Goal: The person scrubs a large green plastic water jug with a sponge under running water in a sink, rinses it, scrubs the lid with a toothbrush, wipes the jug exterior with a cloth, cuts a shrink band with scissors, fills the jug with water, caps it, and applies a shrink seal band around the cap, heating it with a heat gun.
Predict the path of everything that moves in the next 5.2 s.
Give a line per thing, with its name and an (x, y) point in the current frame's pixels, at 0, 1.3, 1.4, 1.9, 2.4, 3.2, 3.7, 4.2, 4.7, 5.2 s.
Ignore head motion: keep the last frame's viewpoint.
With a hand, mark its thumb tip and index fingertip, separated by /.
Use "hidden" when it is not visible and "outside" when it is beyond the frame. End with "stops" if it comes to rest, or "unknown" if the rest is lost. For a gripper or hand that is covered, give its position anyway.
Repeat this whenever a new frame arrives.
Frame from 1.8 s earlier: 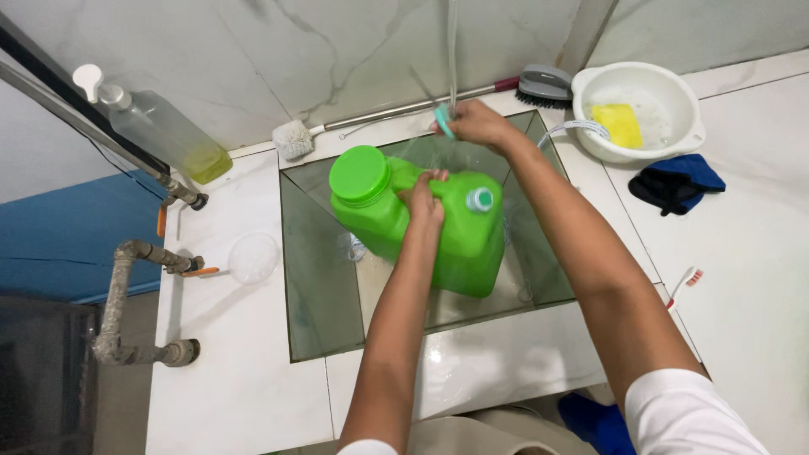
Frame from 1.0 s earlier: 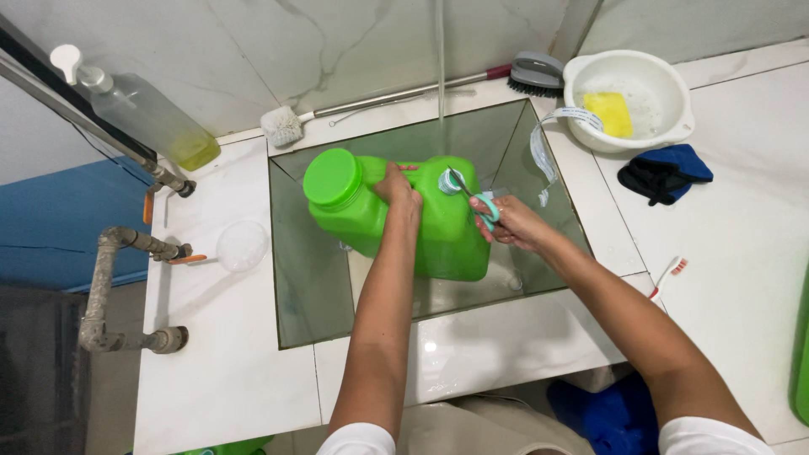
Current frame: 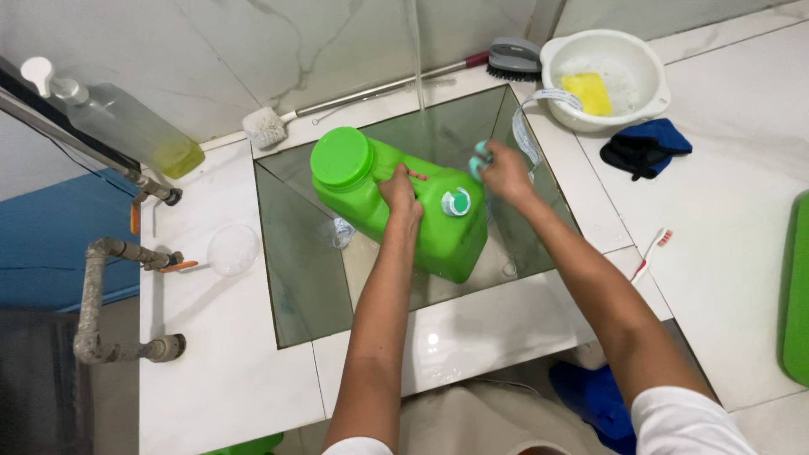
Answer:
green plastic water jug: (404, 212) (401, 218) (398, 217) (396, 223) (409, 234) (431, 226) (443, 206) (449, 207) (442, 216) (406, 229)
round green jug lid: (340, 157) (331, 177) (326, 177) (347, 158) (437, 188) (477, 203) (492, 143) (516, 146) (493, 177) (419, 174)
teal-handled scissors: (480, 159) (429, 102) (413, 97) (548, 168) (585, 190) stops
yellow sponge: (587, 94) (587, 94) (587, 94) (587, 94) (587, 94) (587, 94) (575, 83) (474, 134) (461, 133) (406, 126)
white printed plastic strip: (545, 97) (545, 97) (545, 97) (545, 97) (526, 123) hidden hidden hidden hidden hidden
left hand: (404, 160)/(403, 160) (394, 167)/(389, 163) (388, 171)/(387, 169) (362, 224)/(361, 223) (389, 245)/(390, 219) (412, 233)/(415, 206) (452, 176)/(439, 160) (464, 186)/(446, 176) (458, 201)/(436, 190) (396, 220)/(371, 218)
right hand: (476, 162)/(481, 151) (416, 110)/(426, 116) (409, 110)/(427, 109) (560, 184)/(566, 165) (536, 114)/(541, 108) (405, 139)/(391, 138) (570, 93)/(576, 71) (486, 132)/(489, 130) (456, 150)/(461, 148) (416, 133)/(415, 136)

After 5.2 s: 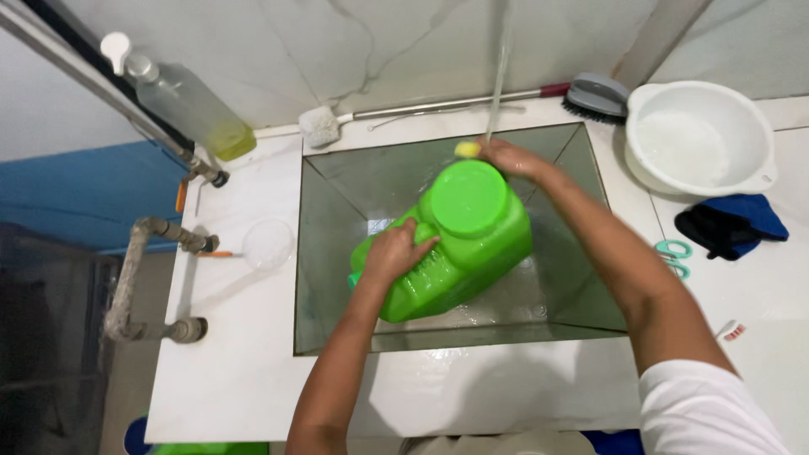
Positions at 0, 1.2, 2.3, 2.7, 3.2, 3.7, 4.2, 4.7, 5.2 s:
green plastic water jug: (445, 250) (407, 249) (429, 252) (430, 256) (428, 261) (421, 259) (418, 252) (431, 250) (467, 239)
round green jug lid: (469, 196) (352, 192) (441, 246) (380, 296) (363, 302) (345, 296) (367, 297) (401, 272) (535, 200)
yellow sponge: (469, 149) (444, 214) (434, 193) (416, 164) (437, 174) (502, 225) (483, 241) (423, 214) (482, 203)
left hand: (437, 239)/(411, 231) (354, 226)/(348, 241) (392, 238)/(385, 237) (398, 224)/(379, 196) (413, 231)/(398, 209) (386, 223)/(374, 208) (376, 207)/(361, 200) (382, 193)/(350, 181) (463, 201)/(453, 213)
right hand: (475, 152)/(472, 154) (439, 228)/(435, 218) (444, 185)/(440, 192) (413, 191)/(419, 174) (425, 179)/(427, 177) (475, 233)/(481, 220) (468, 237)/(473, 242) (436, 229)/(427, 213) (510, 219)/(504, 205)

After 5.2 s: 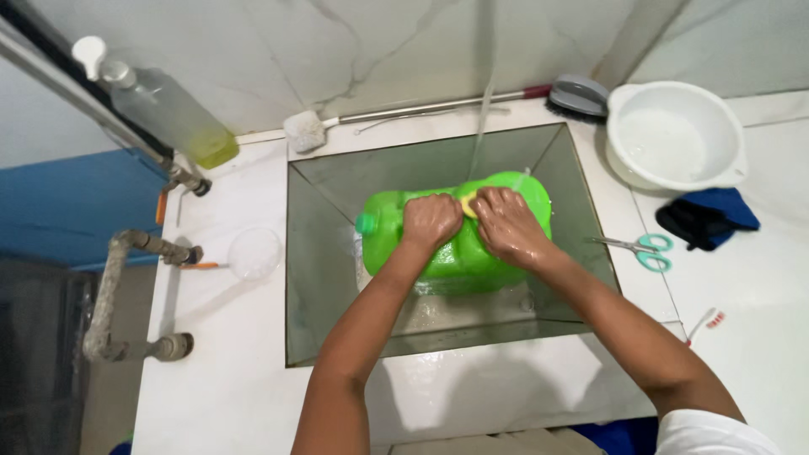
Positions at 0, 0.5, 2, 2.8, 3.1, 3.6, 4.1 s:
green plastic water jug: (455, 240) (468, 240) (477, 223) (486, 220) (458, 233) (447, 230) (457, 239)
round green jug lid: (521, 200) (531, 205) (528, 172) (539, 163) (498, 176) (474, 166) (532, 187)
yellow sponge: (470, 203) (577, 171) (654, 146) stops
left hand: (450, 202)/(441, 215) (470, 205)/(460, 219) (490, 173)/(480, 150) (494, 160)/(496, 147) (452, 199)/(439, 177) (431, 195)/(421, 188) (461, 218)/(453, 198)
right hand: (497, 219)/(491, 205) (585, 172)/(580, 165) (479, 111)/(461, 117) (485, 116)/(478, 128) (476, 121)/(470, 130) (470, 92)/(459, 107) (476, 197)/(488, 170)

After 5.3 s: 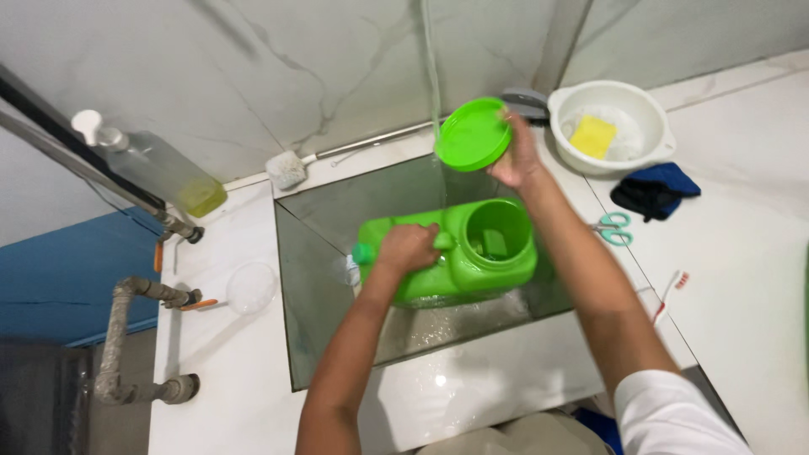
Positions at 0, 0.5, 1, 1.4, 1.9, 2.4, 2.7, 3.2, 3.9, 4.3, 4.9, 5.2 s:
green plastic water jug: (445, 259) (451, 254) (447, 250) (439, 246) (432, 245) (429, 247) (421, 250) (421, 253) (438, 256) (425, 253) (429, 248) (442, 242)
round green jug lid: (474, 134) (412, 166) (403, 155) (409, 161) (604, 230) (617, 229) stops
left hand: (436, 251)/(430, 237) (450, 244)/(440, 227) (453, 231)/(440, 201) (443, 211)/(430, 192) (424, 214)/(405, 200) (421, 211)/(401, 214) (397, 223)/(380, 228) (405, 237)/(392, 230) (450, 237)/(432, 237) (425, 234)/(407, 231) (416, 222)/(393, 211) (431, 206)/(418, 196)
right hand: (479, 127)/(458, 117) (446, 119)/(432, 129) (445, 118)/(439, 117) (408, 147)/(405, 125) (598, 199)/(593, 200) (423, 147)/(414, 154) (434, 152)/(431, 163) (429, 132)/(425, 146) (423, 138)/(420, 142) (402, 165)/(412, 174) (421, 205)/(439, 213) (434, 145)/(422, 154)

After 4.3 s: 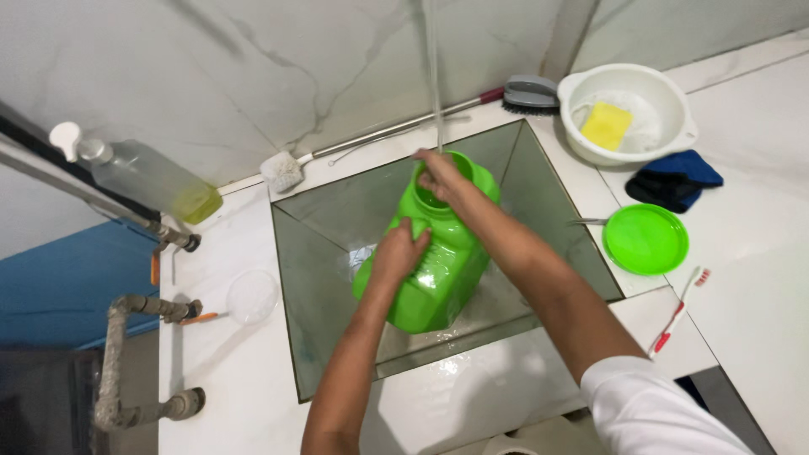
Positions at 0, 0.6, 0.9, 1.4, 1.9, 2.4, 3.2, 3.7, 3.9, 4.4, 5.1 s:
green plastic water jug: (430, 250) (425, 248) (436, 241) (420, 259) (334, 264) (307, 252) (295, 255) (422, 250) (430, 252) (427, 243) (439, 233)
left hand: (429, 232)/(410, 227) (419, 219)/(395, 207) (434, 203)/(420, 191) (397, 251)/(386, 240) (270, 278)/(259, 277) (236, 249)/(213, 278) (223, 276)/(199, 315) (390, 228)/(377, 216) (415, 230)/(400, 217) (423, 228)/(421, 222) (426, 196)/(408, 192)
right hand: (403, 160)/(413, 168) (424, 201)/(443, 208) (436, 138)/(423, 149) (436, 126)/(431, 140) (434, 177)/(433, 177) (424, 180)/(416, 181) (426, 144)/(416, 146) (415, 107)/(415, 128) (398, 192)/(422, 194) (462, 227)/(476, 221) (424, 144)/(418, 149)

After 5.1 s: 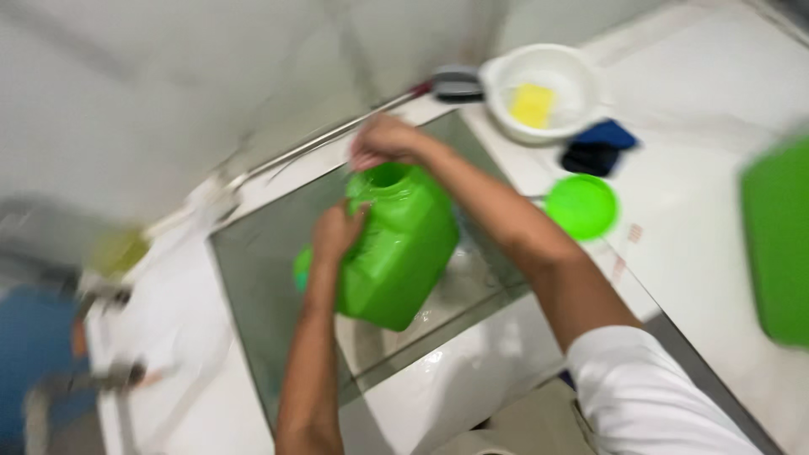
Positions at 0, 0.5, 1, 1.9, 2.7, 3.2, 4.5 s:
green plastic water jug: (383, 246) (468, 277) (529, 326) stops
round green jug lid: hidden outside outside (698, 278) outside outside hidden
left hand: (369, 205)/(351, 203) (468, 248)/(449, 241) (628, 297)/(617, 294) (633, 231)/(613, 229) (778, 177)/(699, 166) outside/(746, 130) outside
right hand: (357, 154)/(352, 160) (540, 191)/(529, 168) outside outside outside outside outside

